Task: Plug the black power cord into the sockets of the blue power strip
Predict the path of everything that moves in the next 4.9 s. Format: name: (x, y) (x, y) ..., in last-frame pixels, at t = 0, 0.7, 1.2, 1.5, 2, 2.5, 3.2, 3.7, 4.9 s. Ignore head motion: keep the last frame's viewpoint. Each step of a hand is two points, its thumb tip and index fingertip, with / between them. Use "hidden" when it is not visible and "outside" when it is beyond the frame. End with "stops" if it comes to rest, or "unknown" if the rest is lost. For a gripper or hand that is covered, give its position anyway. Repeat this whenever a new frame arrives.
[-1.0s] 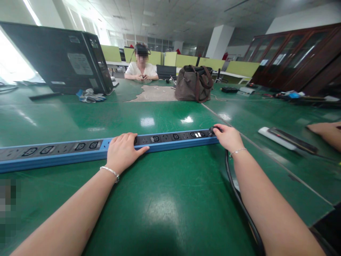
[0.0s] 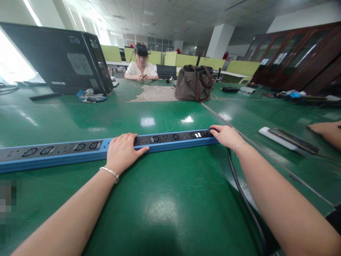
black power cord with plug: (210, 131) (210, 131) (209, 131) (209, 131) (210, 133) (211, 131) (211, 131) (234, 126) (222, 130)
right hand: (211, 131)/(210, 129) (210, 130)/(208, 130) (210, 130)/(208, 129) (210, 130)/(207, 129) (211, 131)/(209, 126) (212, 131)/(210, 128) (212, 128)/(211, 128) (237, 124)/(233, 123) (221, 130)/(222, 129)

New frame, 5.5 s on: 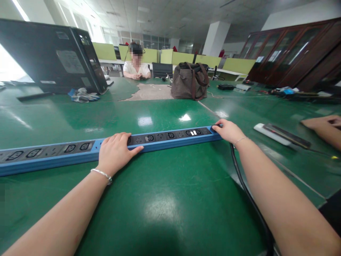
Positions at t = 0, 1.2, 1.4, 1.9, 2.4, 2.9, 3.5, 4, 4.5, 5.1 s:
black power cord with plug: (216, 127) (217, 127) (216, 126) (216, 127) (216, 127) (225, 122) (210, 128) (207, 128) stops
right hand: (213, 127)/(215, 127) (215, 128)/(217, 127) (214, 127)/(216, 127) (213, 127)/(219, 131) (215, 126)/(221, 132) (227, 121)/(223, 127) (212, 125)/(214, 133) (208, 125)/(212, 131) (207, 126)/(211, 131) (205, 129)/(211, 134)

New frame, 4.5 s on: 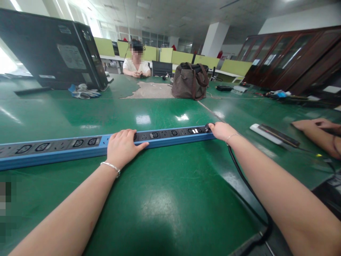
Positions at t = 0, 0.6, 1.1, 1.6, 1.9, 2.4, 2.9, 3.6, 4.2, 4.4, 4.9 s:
black power cord with plug: (208, 127) (206, 128) (207, 128) (206, 128) (206, 128) (208, 128) (208, 128) (213, 122) (186, 129) stops
right hand: (207, 125)/(211, 130) (206, 127)/(211, 132) (206, 127)/(211, 131) (204, 127)/(210, 131) (207, 126)/(211, 132) (208, 127)/(213, 133) (208, 127)/(213, 133) (216, 119)/(212, 129) (189, 127)/(191, 135) stops

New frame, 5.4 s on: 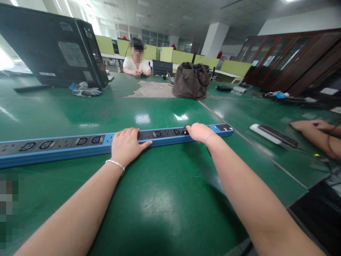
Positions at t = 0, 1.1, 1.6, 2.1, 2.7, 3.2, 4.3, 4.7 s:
black power cord with plug: (186, 129) (185, 130) (184, 130) (185, 130) (186, 130) (190, 121) (144, 134) (147, 136)
right hand: (187, 129)/(191, 135) (185, 134)/(187, 136) (184, 130)/(190, 137) (184, 130)/(189, 137) (188, 127)/(188, 135) (197, 118)/(194, 130) (147, 132)/(143, 136) (149, 132)/(148, 141)

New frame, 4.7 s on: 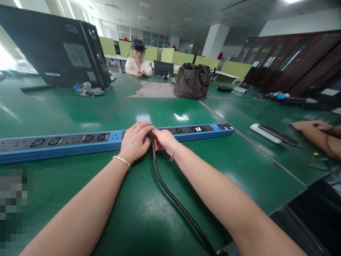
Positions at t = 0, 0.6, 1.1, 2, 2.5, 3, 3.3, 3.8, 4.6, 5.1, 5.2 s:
black power cord with plug: (151, 134) (152, 134) (152, 133) (153, 132) (151, 131) (152, 131) (151, 131) (105, 116) (113, 133) stops
left hand: (148, 138)/(154, 128) (151, 134)/(155, 130) (150, 133)/(146, 125) (154, 136)/(148, 132) (155, 135)/(149, 131) (153, 133)/(148, 130) (152, 130)/(147, 128) (100, 116)/(95, 114) (113, 133)/(106, 131) (117, 135)/(110, 134) (117, 136)/(111, 134)
right hand: (152, 130)/(152, 139) (172, 133)/(169, 128) (172, 133)/(168, 129) (172, 133)/(168, 129) (165, 140)/(166, 129) stops

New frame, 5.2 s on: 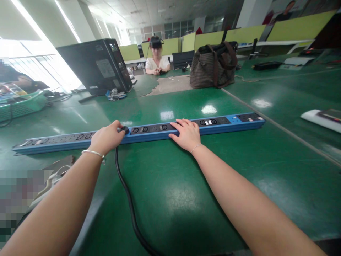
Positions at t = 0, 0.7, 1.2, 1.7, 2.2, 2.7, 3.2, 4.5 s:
black power cord with plug: (124, 129) (125, 130) (126, 130) (125, 130) (124, 130) (116, 123) (82, 124) (95, 134)
left hand: (125, 131)/(122, 130) (125, 131)/(123, 128) (126, 130)/(123, 128) (125, 132)/(122, 128) (124, 131)/(121, 129) (116, 124)/(112, 121) (80, 126)/(78, 124) (95, 135)/(92, 133)

